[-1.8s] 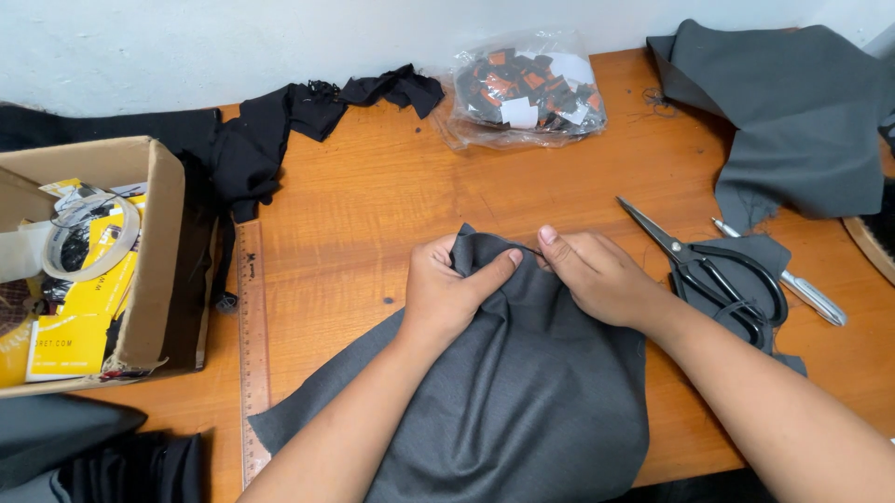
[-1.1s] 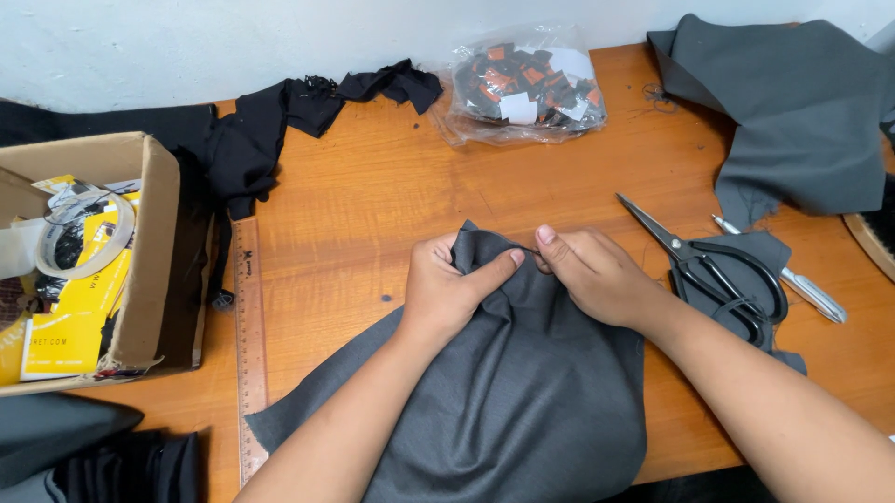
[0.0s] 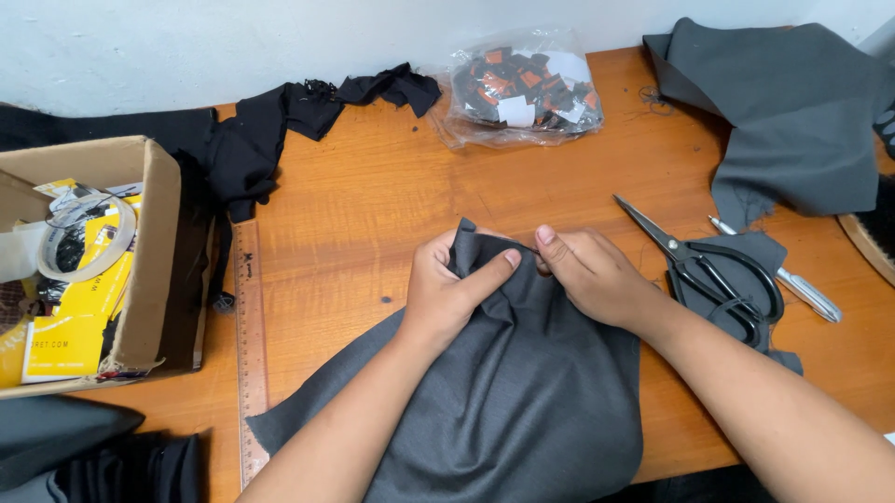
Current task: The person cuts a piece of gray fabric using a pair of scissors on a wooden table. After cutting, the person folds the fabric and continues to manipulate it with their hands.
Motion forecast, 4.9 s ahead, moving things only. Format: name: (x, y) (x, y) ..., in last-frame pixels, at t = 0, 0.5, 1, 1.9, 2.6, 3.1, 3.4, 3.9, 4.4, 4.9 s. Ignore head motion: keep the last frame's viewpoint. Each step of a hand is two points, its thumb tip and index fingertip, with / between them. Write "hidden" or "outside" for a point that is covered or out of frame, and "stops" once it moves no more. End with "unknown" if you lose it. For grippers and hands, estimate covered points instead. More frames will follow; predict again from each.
left hand: (521, 253)/(512, 247) (515, 246)/(506, 248) (517, 245)/(508, 253) (519, 247)/(512, 245) (518, 241)/(508, 249) (514, 243)/(502, 258) (515, 247)/(502, 264) (521, 246)/(508, 263) (514, 241)/(507, 239) (524, 246)/(515, 240)

